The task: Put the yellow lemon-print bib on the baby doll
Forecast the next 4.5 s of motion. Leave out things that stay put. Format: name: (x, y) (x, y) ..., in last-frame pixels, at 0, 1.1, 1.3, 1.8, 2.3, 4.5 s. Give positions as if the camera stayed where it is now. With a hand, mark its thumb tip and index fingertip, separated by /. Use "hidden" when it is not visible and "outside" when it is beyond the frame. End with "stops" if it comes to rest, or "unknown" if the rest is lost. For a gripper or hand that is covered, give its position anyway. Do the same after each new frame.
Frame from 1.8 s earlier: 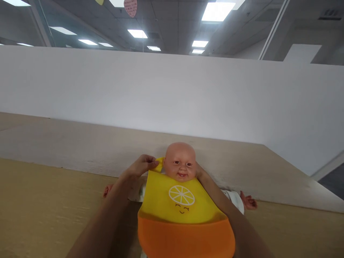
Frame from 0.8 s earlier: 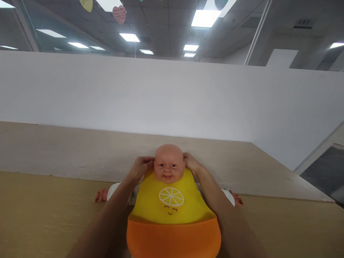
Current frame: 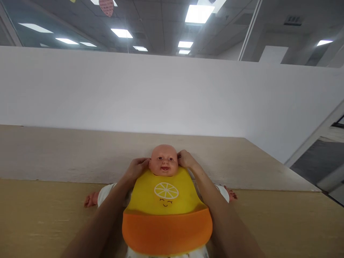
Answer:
yellow lemon-print bib with orange pocket: (166, 204) (165, 199) (165, 199) (162, 192) (164, 198) (161, 197)
left hand: (154, 161)/(155, 164) (148, 172)/(149, 166) (148, 178)/(149, 173) (148, 171)/(148, 171) (128, 203)/(132, 190) outside
right hand: (178, 164)/(175, 164) (178, 174)/(178, 167) (184, 183)/(183, 176) (182, 181)/(181, 176) (200, 199)/(194, 191) outside/(201, 252)

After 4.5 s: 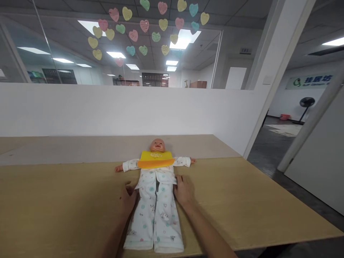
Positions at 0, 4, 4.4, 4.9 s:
left hand: (135, 189)/(130, 183) (157, 243)/(157, 214) unknown

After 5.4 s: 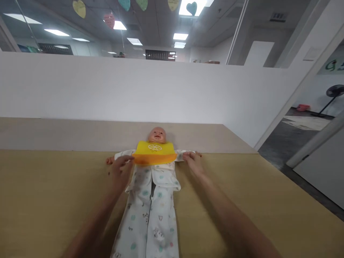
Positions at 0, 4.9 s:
yellow lemon-print bib with orange pocket: (155, 152) (146, 248)
left hand: (130, 161)/(133, 159) (140, 193)/(145, 187)

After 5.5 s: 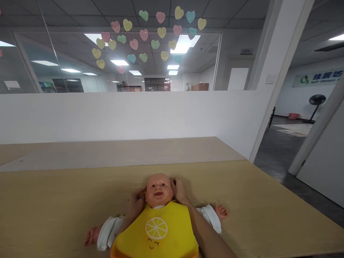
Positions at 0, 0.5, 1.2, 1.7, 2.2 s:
yellow lemon-print bib with orange pocket: (154, 242) (155, 242) (155, 243) (154, 244) (150, 249)
left hand: (147, 195)/(151, 190) (145, 197)/(150, 189) (143, 192)/(143, 187) (142, 188)/(140, 183) (145, 206)/(147, 187)
right hand: (170, 182)/(172, 187) (170, 182)/(172, 188) (174, 178)/(174, 182) (176, 179)/(177, 176) (142, 210)/(147, 208)

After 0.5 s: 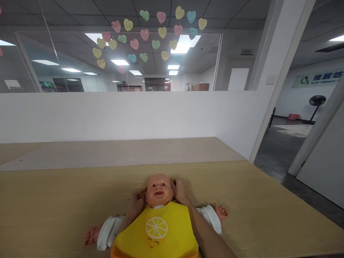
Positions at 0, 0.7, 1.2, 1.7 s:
yellow lemon-print bib with orange pocket: (154, 242) (154, 242) (154, 244) (150, 248)
left hand: (145, 196)/(150, 189) (143, 192)/(143, 187) (142, 188)/(140, 183) (145, 206)/(147, 187)
right hand: (170, 182)/(172, 188) (174, 178)/(174, 182) (176, 179)/(177, 176) (142, 210)/(147, 208)

